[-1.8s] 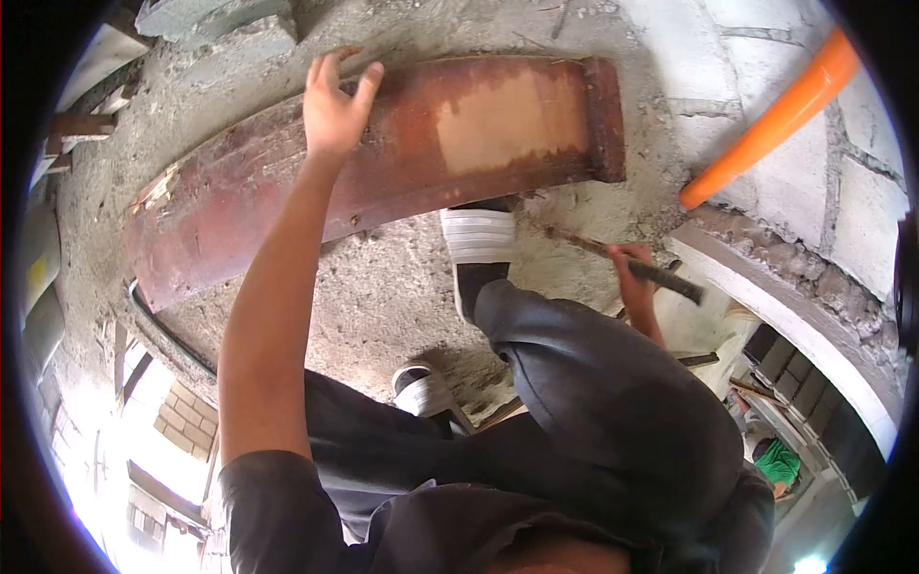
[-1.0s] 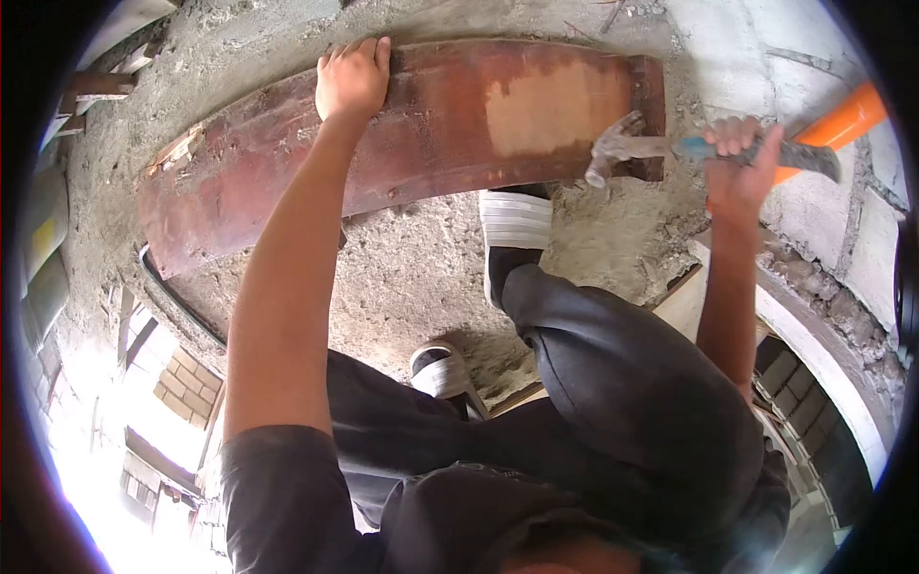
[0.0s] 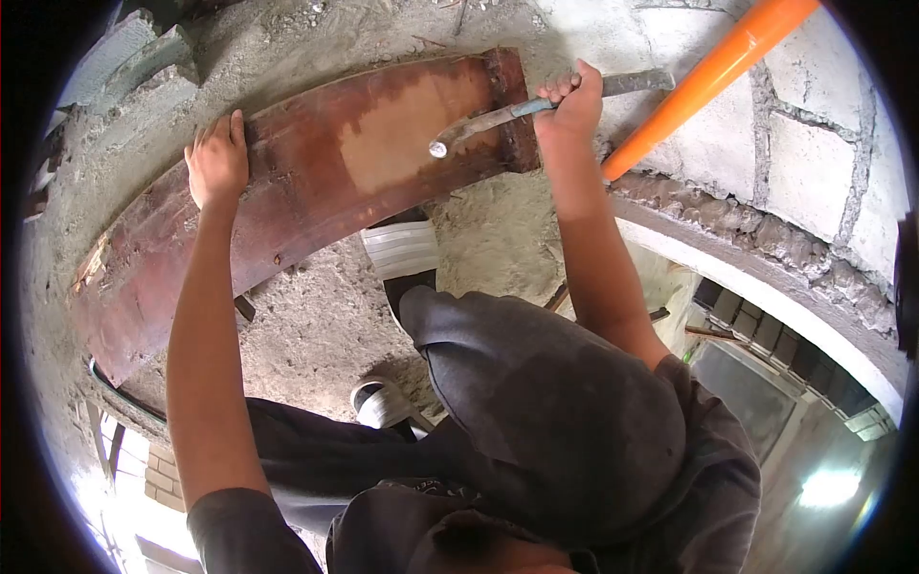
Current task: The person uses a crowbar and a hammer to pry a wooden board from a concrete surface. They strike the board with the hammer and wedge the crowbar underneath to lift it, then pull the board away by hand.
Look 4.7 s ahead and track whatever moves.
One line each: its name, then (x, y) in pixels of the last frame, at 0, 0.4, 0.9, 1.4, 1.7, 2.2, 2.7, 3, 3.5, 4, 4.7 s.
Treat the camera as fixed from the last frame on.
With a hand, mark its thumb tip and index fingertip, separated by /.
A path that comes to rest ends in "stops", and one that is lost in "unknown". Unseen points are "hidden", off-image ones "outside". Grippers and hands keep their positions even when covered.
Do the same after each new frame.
claw hammer: (537, 106) (541, 113) (555, 121) (555, 124) (566, 129) (556, 123) (567, 120) (561, 133) (481, 145) (559, 121) (566, 125)
reddish-brown wooden board: (294, 184) (294, 184) (298, 179) (299, 179) (299, 181) (298, 181) (298, 182) (297, 183) (298, 182) (296, 178) (270, 206)
right hand: (581, 63)/(580, 86) (574, 85)/(575, 97) (598, 87)/(596, 101) (601, 88)/(597, 102) (647, 103)/(630, 114) (652, 82)/(647, 101) (636, 105)/(629, 112) (646, 104)/(642, 119) (580, 88)/(578, 105) (655, 85)/(649, 98) (656, 89)/(655, 106)

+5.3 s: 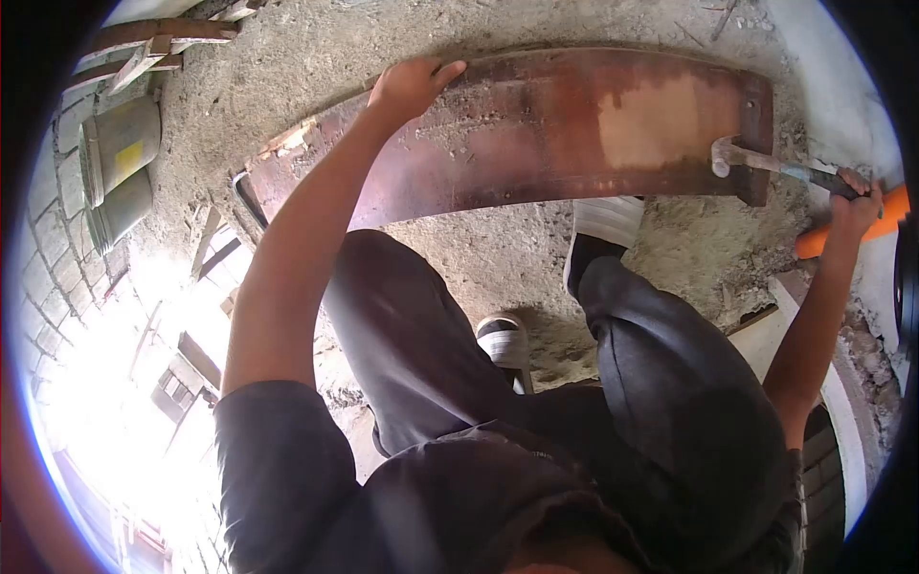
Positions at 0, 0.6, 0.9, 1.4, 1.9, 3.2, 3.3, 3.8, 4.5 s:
claw hammer: (795, 171) (790, 162) (791, 162) (796, 163) (792, 161) (792, 172) (793, 176) (743, 137) (787, 106)
reddish-brown wooden board: (495, 132) (523, 126) (522, 125) (525, 124) (520, 127) (528, 124) stops
left hand: (464, 65)/(433, 74) (497, 45)/(465, 55) (496, 46)/(469, 57) (494, 46)/(465, 58) (492, 50)/(464, 60) (493, 47)/(464, 57) (494, 46)/(465, 56) (491, 47)/(462, 58) (507, 63)/(465, 62)
right hand: (868, 172)/(866, 191) (870, 161)/(867, 176) (874, 169)/(870, 183) (863, 157)/(861, 171) (874, 164)/(869, 173) (859, 160)/(857, 174) (851, 161)/(850, 174) (815, 86)/(820, 109) unknown

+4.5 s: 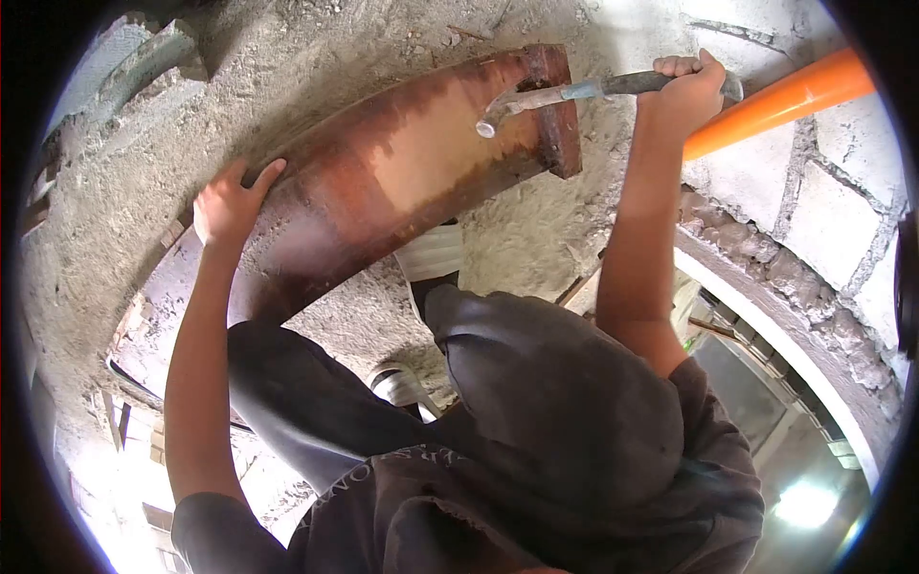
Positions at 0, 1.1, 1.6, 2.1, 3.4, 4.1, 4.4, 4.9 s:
claw hammer: (586, 90) (601, 76) (603, 80) (595, 93) (577, 166) (612, 150) (612, 147) (608, 157)
right hand: (705, 62)/(694, 67) (683, 33)/(681, 45) (662, 44)/(656, 47) (697, 55)/(688, 71) (658, 133)/(633, 153) (661, 126)/(650, 131) (650, 123)/(645, 129) (680, 134)/(657, 146)

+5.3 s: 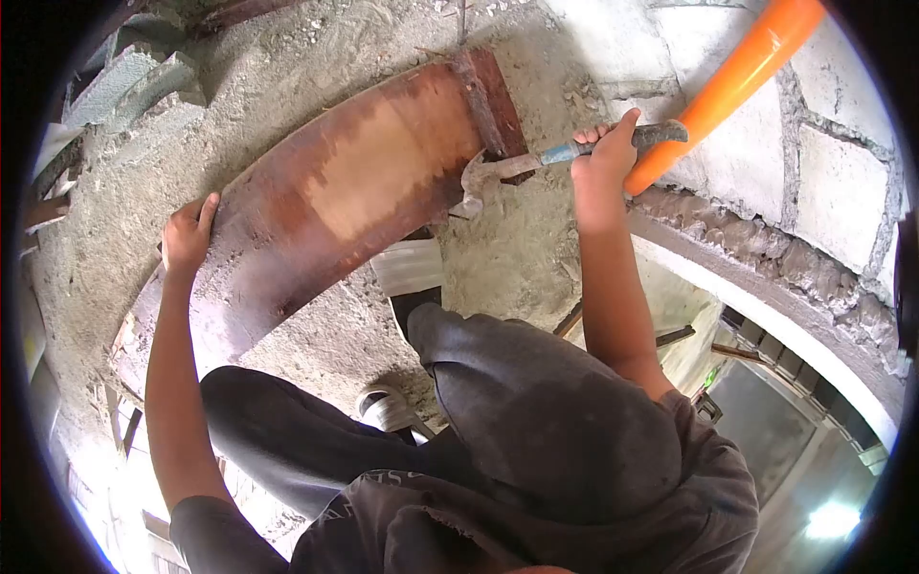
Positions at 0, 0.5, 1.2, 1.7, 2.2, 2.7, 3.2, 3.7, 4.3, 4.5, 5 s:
claw hammer: (560, 154) (581, 146) (584, 142) (576, 143) (561, 151) (581, 139) (546, 176) (583, 172) (560, 179) (560, 185) (571, 156)
reddish-brown wooden board: (280, 230) (298, 219) stops
left hand: (217, 195)/(206, 208) (242, 177)/(228, 190) stops
right hand: (636, 112)/(609, 126) (619, 108)/(615, 117) (604, 105)/(607, 112) (623, 97)/(617, 107) (629, 99)/(616, 121) (619, 95)/(615, 108) (587, 118)/(587, 135) (625, 134)/(618, 142) (630, 140)/(620, 151) (631, 146)/(618, 157) (611, 95)/(604, 111)

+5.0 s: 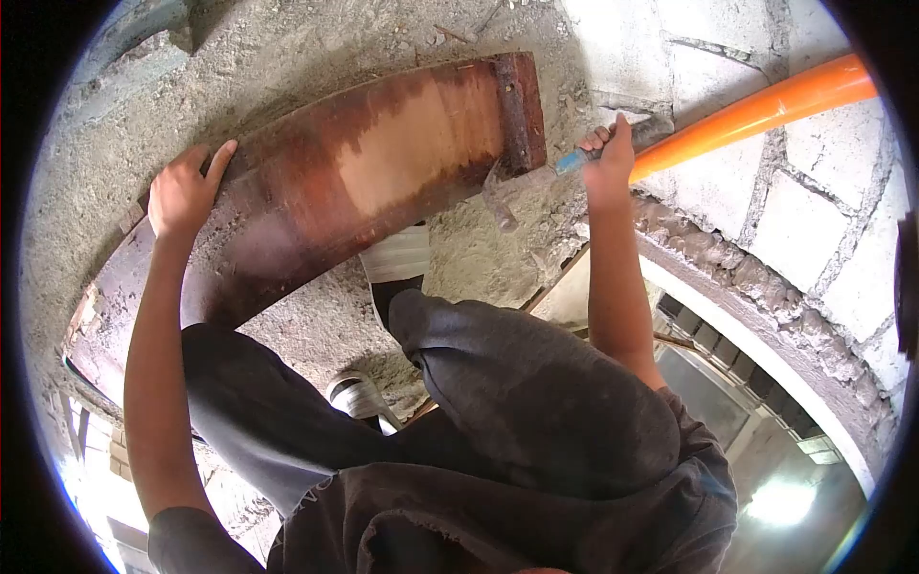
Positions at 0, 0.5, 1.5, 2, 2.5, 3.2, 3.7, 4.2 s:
claw hammer: (572, 162) (574, 139) (584, 124) (571, 149) (557, 150) (579, 111) (578, 107) (574, 125)
right hand: (621, 115)/(611, 127) (646, 112)/(640, 117) (627, 93)/(622, 101) (585, 125)/(585, 131) (613, 95)/(613, 110) (629, 85)/(623, 87) (603, 81)/(597, 83) (640, 91)/(631, 108)

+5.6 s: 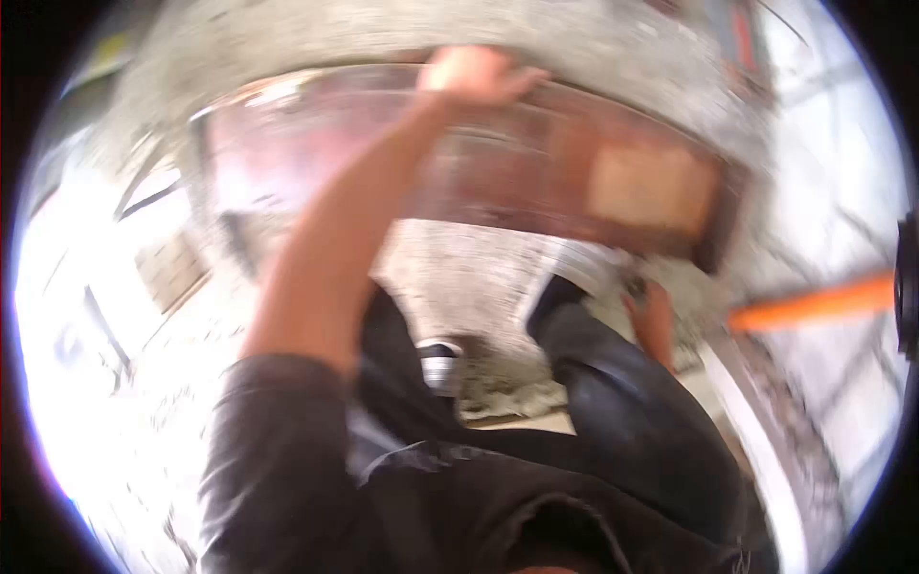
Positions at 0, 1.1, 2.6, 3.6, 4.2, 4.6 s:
claw hammer: (635, 286) (666, 277) (739, 286) stops
dark steel crowbar: (208, 187) (219, 235) (505, 127) (639, 207) (571, 155) (583, 177)
left hand: (542, 76)/(492, 81) (226, 235)/(221, 245) unknown
right hand: (627, 297)/(644, 282) (658, 283)/(671, 270) (622, 170)/(635, 171) (640, 203)/(645, 200) (606, 172)/(616, 164) (613, 188)/(618, 177)

